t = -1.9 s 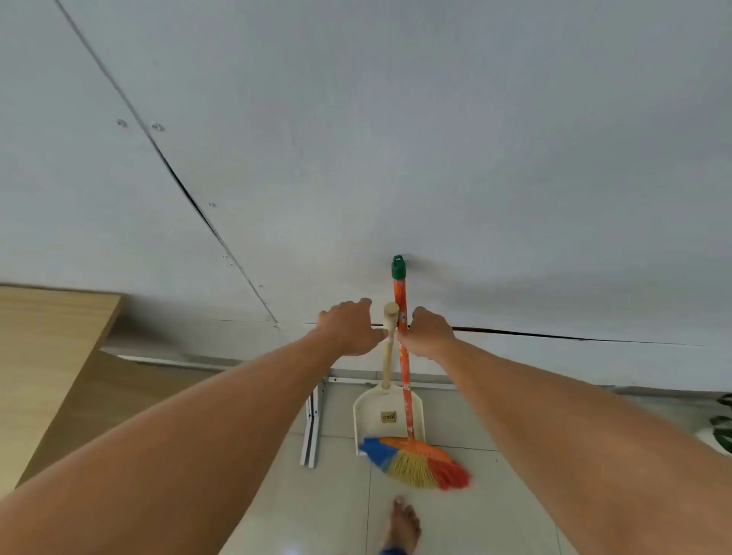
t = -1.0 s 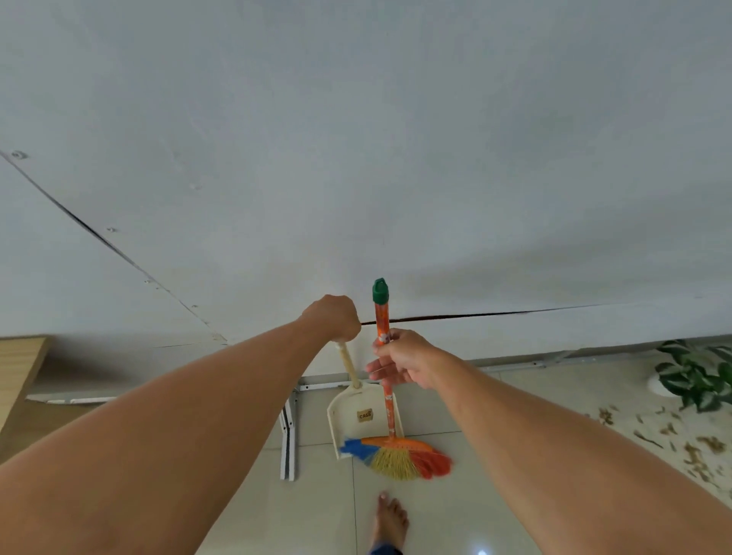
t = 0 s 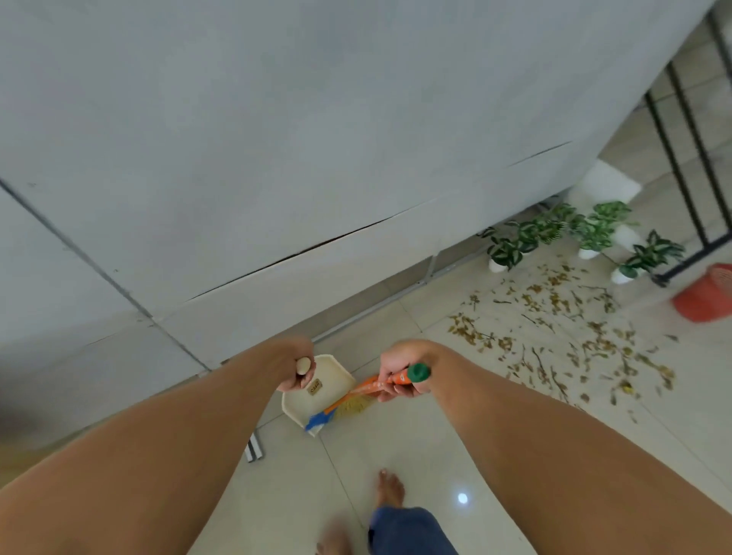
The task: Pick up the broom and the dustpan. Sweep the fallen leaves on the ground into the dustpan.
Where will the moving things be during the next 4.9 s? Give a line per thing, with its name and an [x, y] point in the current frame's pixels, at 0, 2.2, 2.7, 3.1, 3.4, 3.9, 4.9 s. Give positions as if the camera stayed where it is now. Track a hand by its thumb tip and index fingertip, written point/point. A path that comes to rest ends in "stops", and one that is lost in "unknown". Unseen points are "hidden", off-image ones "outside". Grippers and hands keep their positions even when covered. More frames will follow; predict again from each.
orange broom with multicolored bristles: [364, 388] [593, 306] [595, 293] [595, 300] [591, 291] [631, 278] [722, 369]
cream long-handled dustpan: [316, 388] [499, 330] [505, 333] [510, 336] [514, 338] [533, 339] [576, 406]
pile of dry leaves and twigs: [560, 334] [702, 290] [716, 279] [690, 281] [688, 287] [688, 287] outside
left hand: [309, 369]/[312, 363] [556, 323]/[555, 315] unknown
right hand: [390, 383]/[386, 391] [631, 319]/[627, 323] [627, 305]/[631, 308] [627, 305]/[623, 309] [632, 300]/[622, 307] [662, 288]/[660, 291] outside

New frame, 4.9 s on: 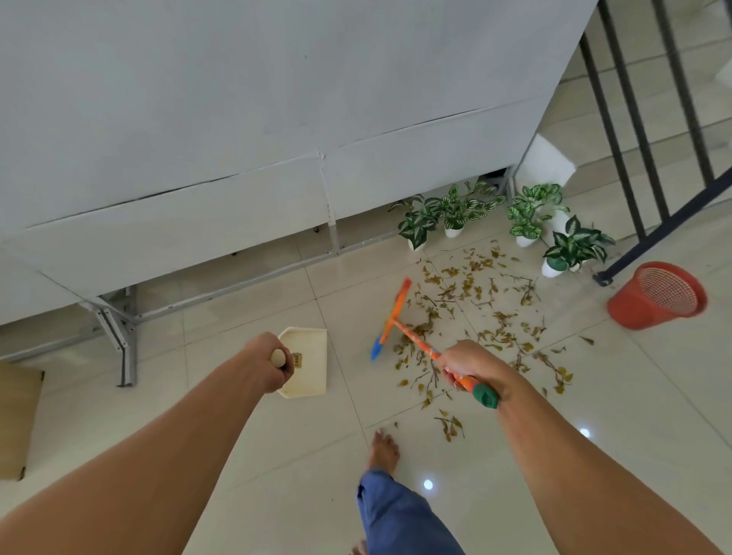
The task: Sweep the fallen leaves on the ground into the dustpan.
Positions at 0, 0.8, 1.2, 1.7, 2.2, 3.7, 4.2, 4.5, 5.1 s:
orange broom with multicolored bristles: [412, 336] [439, 455] [546, 449] [600, 465] [678, 415] [618, 397] [682, 388] [702, 377] outside
cream long-handled dustpan: [300, 360] [329, 487] [404, 475] [481, 463] [512, 433] [488, 338] [524, 341] [554, 338] [582, 335]
pile of dry leaves and twigs: [477, 324] [523, 383] [576, 381] [617, 375] [631, 372] [566, 319] [600, 317] [598, 317] [551, 317]
left hand: [284, 357]/[280, 351] [322, 447]/[314, 443] [388, 445]/[378, 439] [469, 410]/[454, 412] [511, 373]/[496, 374] [512, 294]/[501, 294] [543, 289]/[529, 290] [569, 280]/[554, 284] [580, 286]/[560, 289]
right hand: [442, 365]/[440, 374] [497, 504]/[497, 509] [597, 488]/[598, 487] [654, 505]/[642, 493] outside/[729, 478] [648, 446]/[651, 450] [692, 428]/[685, 438] outside outside

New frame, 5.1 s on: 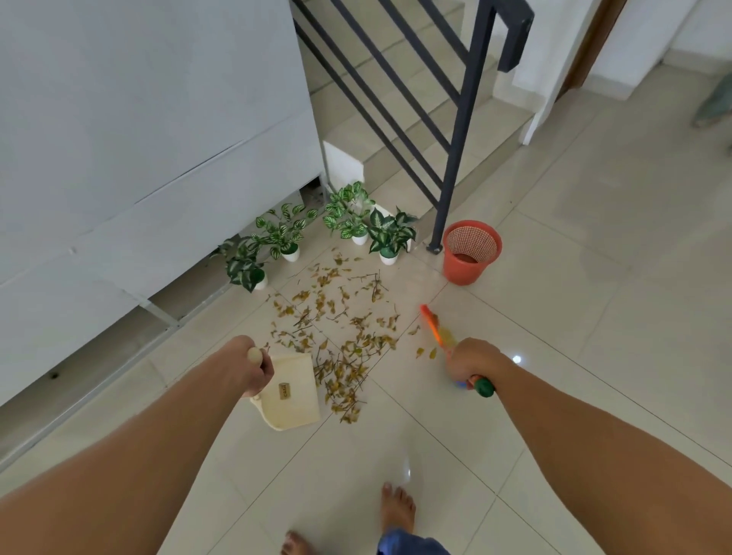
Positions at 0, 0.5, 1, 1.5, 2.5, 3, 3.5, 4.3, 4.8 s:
orange broom with multicolored bristles: [444, 343] [437, 336] [409, 359] [396, 332] [359, 307] [336, 266] [333, 265] [345, 242] [334, 221]
cream long-handled dustpan: [285, 390] [295, 389] [279, 395] [255, 398] [226, 336] [210, 317] [217, 316] [243, 298] [239, 297]
pile of dry leaves and twigs: [336, 338] [336, 338] [336, 338] [336, 338] [298, 318] [268, 301] [302, 308] [321, 327] [321, 327]
left hand: [262, 345]/[255, 350] [269, 344]/[264, 348] [254, 353]/[248, 355] [228, 357]/[224, 362] [206, 313]/[201, 314] [192, 297]/[189, 296] [199, 285]/[196, 290] [216, 274]/[215, 278] [217, 278]/[214, 282]
right hand: [465, 374]/[461, 384] [468, 361]/[469, 366] [450, 371]/[453, 375] [423, 357]/[423, 362] [377, 313]/[389, 319] [355, 290]/[355, 296] [363, 273]/[371, 278] [367, 252]/[371, 253] [348, 240]/[354, 243]

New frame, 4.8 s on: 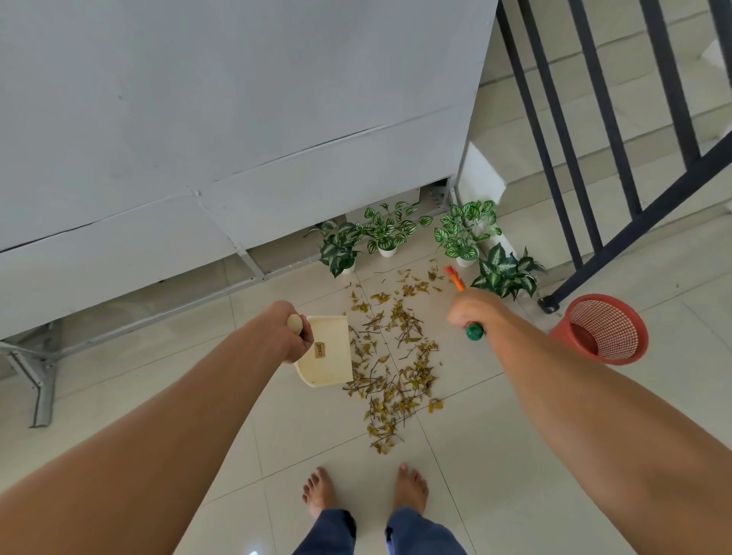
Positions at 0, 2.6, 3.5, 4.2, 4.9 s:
orange broom with multicolored bristles: [460, 286] [408, 287] [381, 290] [342, 310] [322, 353]
cream long-handled dustpan: [320, 350] [303, 322] [283, 352] [249, 379] [183, 415]
pile of dry leaves and twigs: [393, 357] [393, 357] [379, 359] [360, 376] [327, 392]
left hand: [305, 321]/[301, 322] [286, 297]/[282, 297] [262, 332]/[260, 328] [221, 360]/[219, 355] [163, 388]/[168, 384]
right hand: [468, 318]/[473, 322] [430, 307]/[440, 311] [407, 314]/[409, 308] [366, 327]/[370, 322] [360, 377]/[364, 361]

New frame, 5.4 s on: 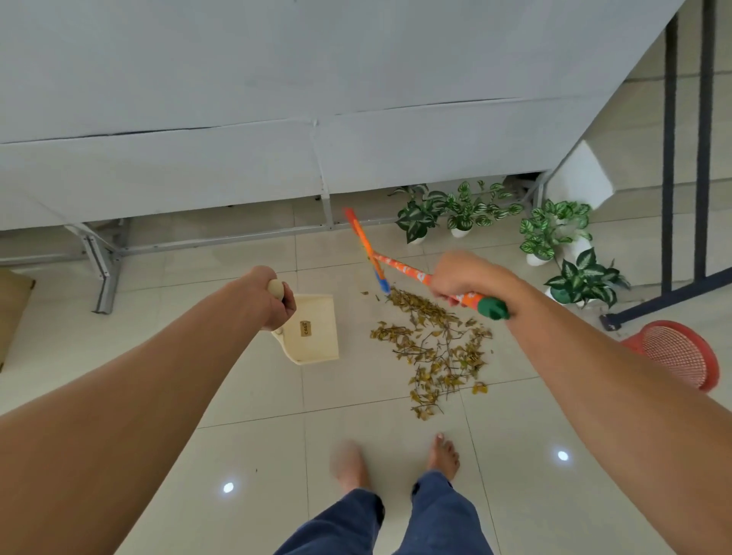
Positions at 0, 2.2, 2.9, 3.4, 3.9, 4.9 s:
orange broom with multicolored bristles: [398, 266] [514, 371] [532, 440] [559, 477] [581, 482] [604, 448]
cream long-handled dustpan: [305, 328] [410, 426] [439, 488] [443, 480] [457, 489] [431, 417]
pile of dry leaves and twigs: [436, 346] [524, 410] [549, 423] [526, 400] [510, 383] [473, 353]
left hand: [292, 269]/[281, 281] [375, 386]/[370, 385] [409, 425]/[405, 426] [414, 421]/[409, 421] [428, 418]/[423, 422] unknown
right hand: [440, 296]/[442, 300] [534, 394]/[520, 383] [602, 492]/[584, 483] [612, 516]/[608, 511] [628, 514]/[625, 508] [636, 488]/[631, 486]

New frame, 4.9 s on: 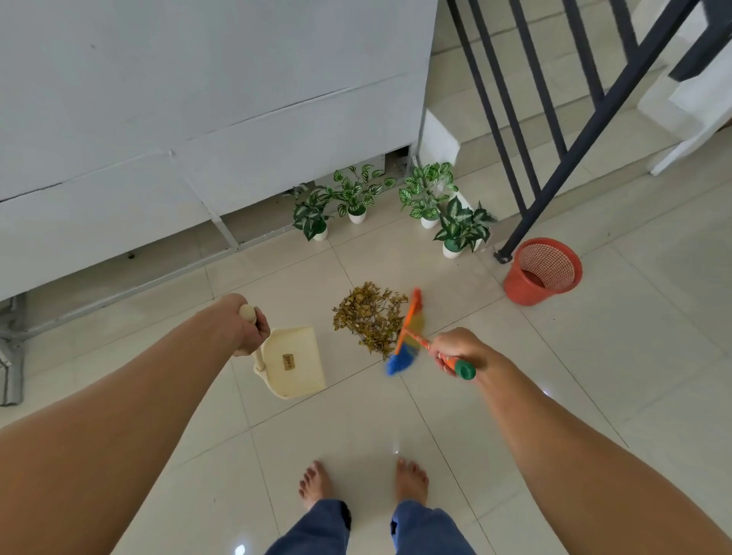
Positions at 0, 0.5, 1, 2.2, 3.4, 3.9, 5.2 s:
orange broom with multicolored bristles: [416, 339] [395, 338] [376, 290] [427, 292] [379, 296] [372, 294] [321, 307]
cream long-handled dustpan: [270, 362] [259, 341] [234, 331] [308, 334] hidden hidden hidden
pile of dry leaves and twigs: [371, 316] [361, 313] [361, 313] [361, 313] [356, 318] [354, 317] [325, 341]
right hand: [445, 360]/[439, 359] [411, 360]/[405, 367] [392, 320]/[400, 314] [455, 317]/[451, 319] [430, 313]/[422, 309] [417, 309]/[412, 305] [365, 328]/[363, 324]

